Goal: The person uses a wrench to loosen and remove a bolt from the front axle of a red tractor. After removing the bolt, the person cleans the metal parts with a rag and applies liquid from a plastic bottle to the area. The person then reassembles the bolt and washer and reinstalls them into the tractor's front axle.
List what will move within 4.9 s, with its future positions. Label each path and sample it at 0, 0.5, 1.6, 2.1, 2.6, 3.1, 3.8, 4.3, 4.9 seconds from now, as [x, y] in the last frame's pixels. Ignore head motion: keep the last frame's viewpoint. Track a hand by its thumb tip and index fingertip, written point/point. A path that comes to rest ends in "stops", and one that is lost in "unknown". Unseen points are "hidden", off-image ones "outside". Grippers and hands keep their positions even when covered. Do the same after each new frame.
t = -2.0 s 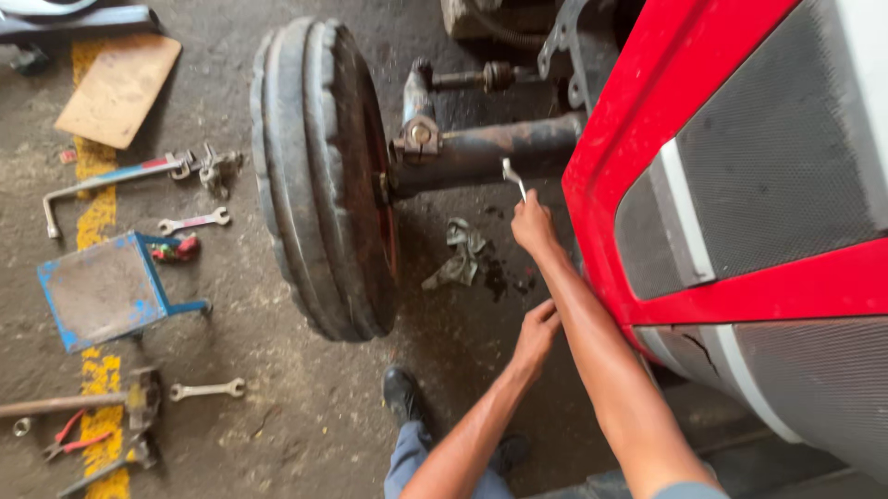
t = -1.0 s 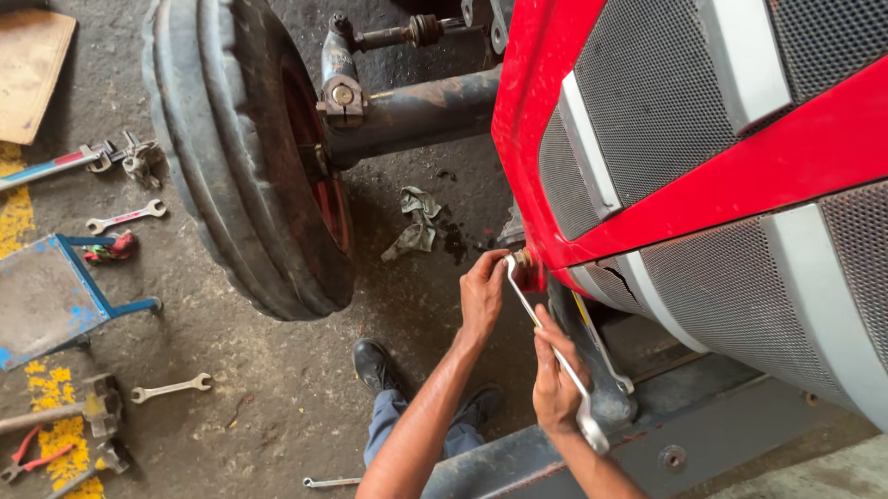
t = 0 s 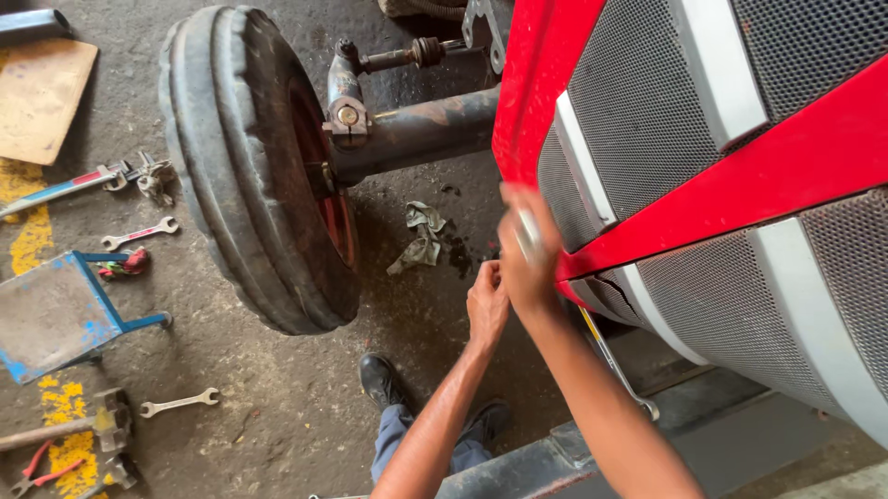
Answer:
large ring wrench with yellow label: [524, 249] [474, 197] [515, 346] [502, 300] [492, 295] [521, 339] [509, 323] [506, 314] [513, 343]
brass-colored hex bolt: [534, 268] [534, 268] [534, 268] [522, 260] [517, 260] [518, 267] [520, 261] [517, 255] [528, 261]
left hand: [511, 271]/[505, 266] [512, 271]/[512, 256] [507, 257]/[488, 237] [527, 285]/[504, 257] [526, 289]/[502, 258] [522, 295]/[505, 260] [513, 302]/[505, 264] [514, 291]/[507, 255] [509, 289]/[505, 257]
right hand: [513, 215]/[510, 190] [451, 181]/[465, 156] [507, 354]/[505, 344] [512, 294]/[500, 293] [502, 285]/[493, 284] [499, 327]/[501, 322] [493, 330]/[493, 315] [488, 325]/[490, 309] [505, 351]/[508, 338]

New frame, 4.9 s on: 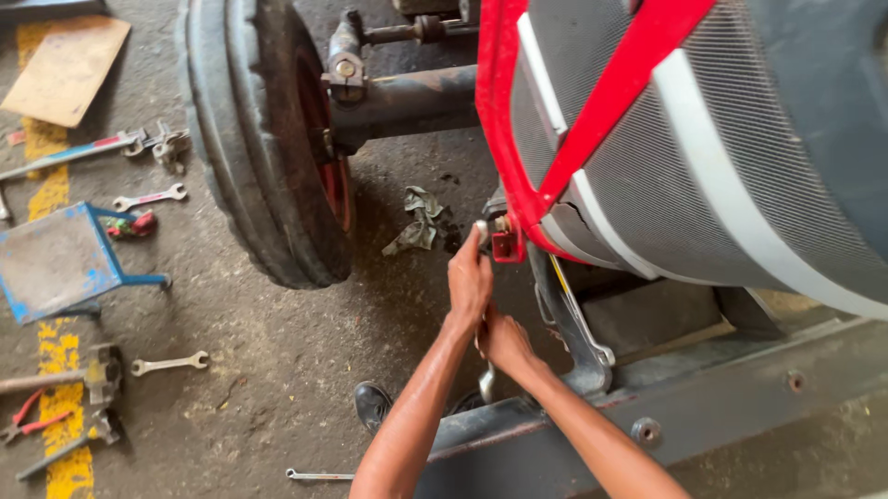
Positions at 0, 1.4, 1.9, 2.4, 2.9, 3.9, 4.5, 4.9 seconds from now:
large ring wrench with yellow label: [484, 312] [481, 273] [514, 294] [482, 275] [482, 278] [488, 256] [490, 310] [481, 251]
left hand: [480, 252]/[478, 220] [480, 254]/[478, 217] [494, 237]/[489, 229] [478, 252]/[478, 215] [483, 247]/[481, 213] [487, 256]/[488, 214] [482, 247]/[483, 225] [480, 250]/[480, 211]
right hand: [479, 324]/[483, 314] [458, 284]/[460, 266] [510, 300]/[500, 295] [462, 301]/[470, 277] [459, 287]/[465, 269] [491, 256]/[484, 238] [490, 314]/[487, 308] [485, 251]/[478, 230]

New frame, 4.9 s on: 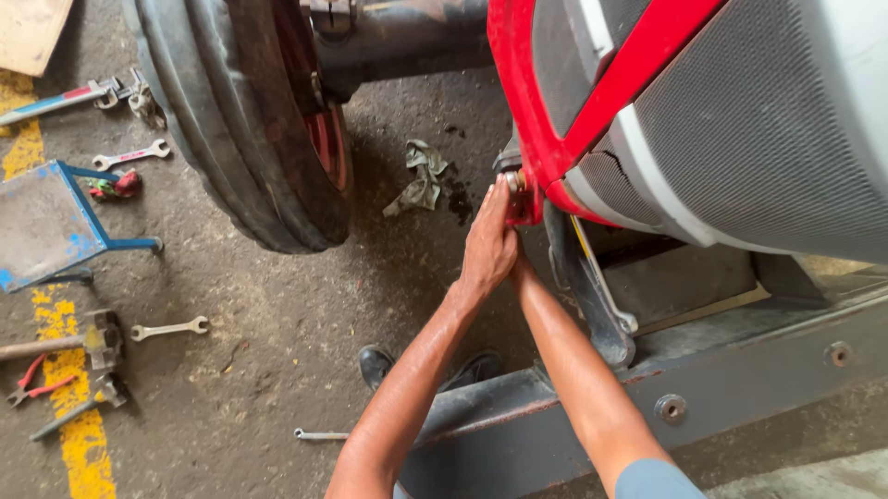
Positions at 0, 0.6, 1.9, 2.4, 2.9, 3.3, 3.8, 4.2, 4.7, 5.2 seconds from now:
large ring wrench with yellow label: [499, 223] [518, 276] [503, 239] [544, 274] [499, 238] [524, 291] [496, 247] [510, 273] [500, 265] [505, 229]
brass-colored hex bolt: [515, 182] [522, 185] [518, 187] [515, 198] [511, 190] [513, 203] [514, 187] [514, 184] [520, 187] [523, 183]
left hand: [501, 225]/[502, 181] [514, 204]/[512, 189] [503, 223]/[505, 181] [520, 213]/[511, 207] [495, 226]/[496, 186] [513, 219]/[506, 201] [495, 226]/[499, 183] [510, 211]/[506, 182] [501, 221]/[507, 181] [508, 217]/[507, 177]
right hand: [502, 221]/[496, 198] [510, 279]/[510, 281] [479, 259]/[482, 237] [521, 269]/[518, 275] [476, 254]/[477, 234] [504, 283]/[510, 287] [472, 260]/[468, 250] [498, 272]/[504, 268] [482, 278]/[485, 267] [494, 216]/[489, 200]

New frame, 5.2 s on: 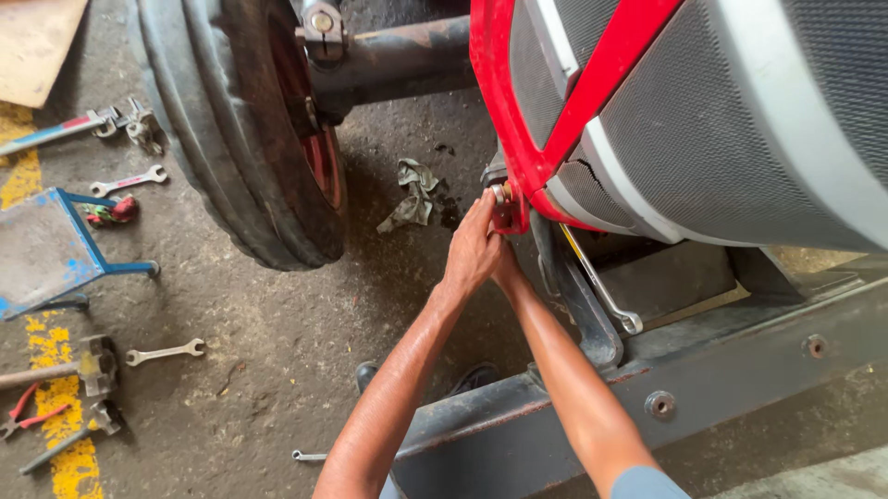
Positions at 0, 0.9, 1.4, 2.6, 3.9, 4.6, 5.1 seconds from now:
large ring wrench with yellow label: [488, 238] [482, 236] [482, 247] [473, 206] [494, 279] [477, 238] [479, 221]
right hand: [478, 226]/[473, 211] [473, 238]/[465, 223] [462, 254]/[461, 231] [473, 219]/[469, 206] [481, 275]/[487, 273] [459, 254]/[462, 235] [473, 223]/[470, 209]

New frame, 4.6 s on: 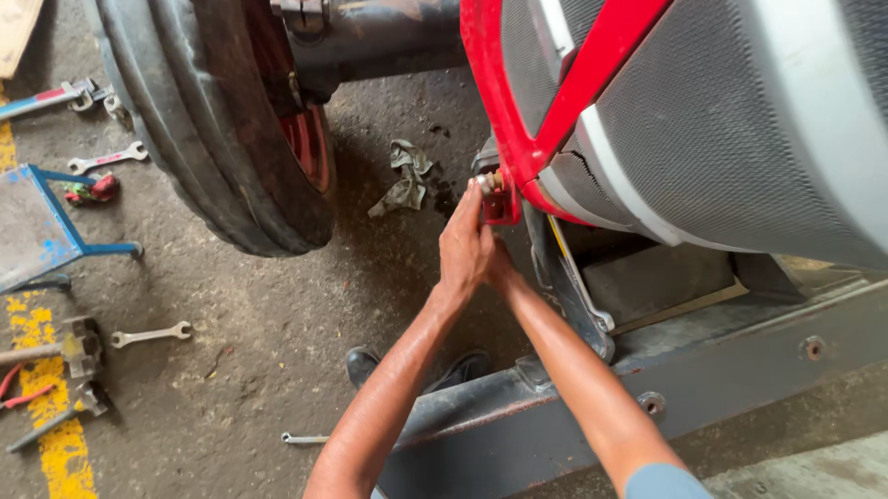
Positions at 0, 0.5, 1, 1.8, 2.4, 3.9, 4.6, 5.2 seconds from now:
large ring wrench with yellow label: [480, 233] [483, 215] [484, 287] [503, 283] [471, 231] [428, 279] [465, 233] [506, 285]
left hand: [481, 219]/[476, 182] [492, 215]/[488, 180] [487, 211]/[483, 193] [493, 203]/[485, 190] [486, 188]/[496, 195] [432, 210]/[440, 195] [495, 222]/[467, 188] [492, 213]/[488, 199]
right hand: [462, 248]/[466, 228] [477, 216]/[474, 202] [474, 288]/[472, 288] [488, 284]/[485, 258] [505, 257]/[492, 214] [425, 259]/[411, 237] [475, 235]/[461, 227] [492, 267]/[488, 274]

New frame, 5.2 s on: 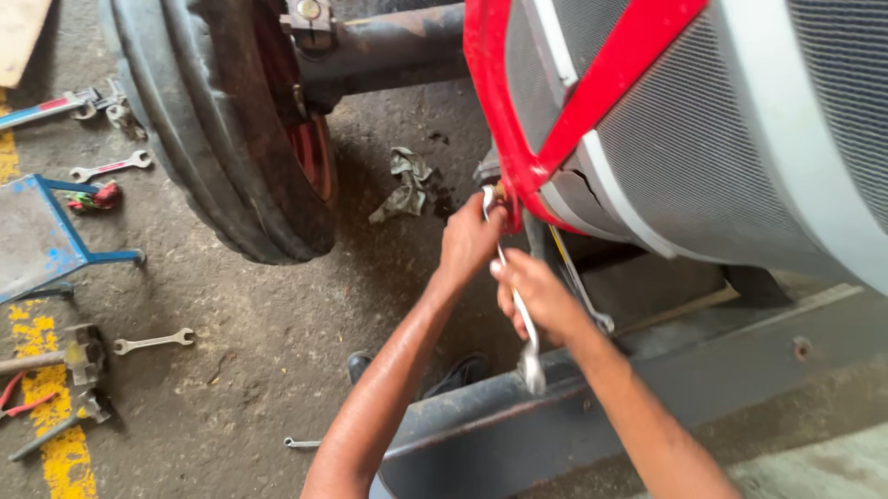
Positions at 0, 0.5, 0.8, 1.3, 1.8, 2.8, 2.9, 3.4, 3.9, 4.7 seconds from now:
large ring wrench with yellow label: [512, 286] [558, 320] [697, 367] [755, 374] [768, 363] [785, 372] stops
smaller silver ring wrench: [572, 273] [572, 273] [572, 273] [610, 284] [695, 358] [729, 394] stops
brass-colored hex bolt: [497, 191] [497, 191] [497, 191] [497, 191] [497, 191] [497, 191] [497, 191] [497, 191] [522, 200] [524, 200]
left hand: [498, 215]/[493, 200] [503, 239]/[500, 225] [572, 256]/[560, 235] [596, 231]/[594, 238] [695, 314]/[696, 315] [684, 356]/[678, 352] [635, 320]/[634, 319] [524, 251]/[528, 246] [520, 208]/[517, 194] [520, 206]/[521, 200]
right hand: [498, 268]/[494, 275] [555, 340]/[556, 326] [683, 380]/[695, 357] [730, 391]/[762, 372] [750, 385]/[774, 370] [698, 341]/[692, 326] [645, 297]/[634, 282] [562, 195]/[563, 184] [571, 199]/[560, 186] [570, 202]/[565, 186]

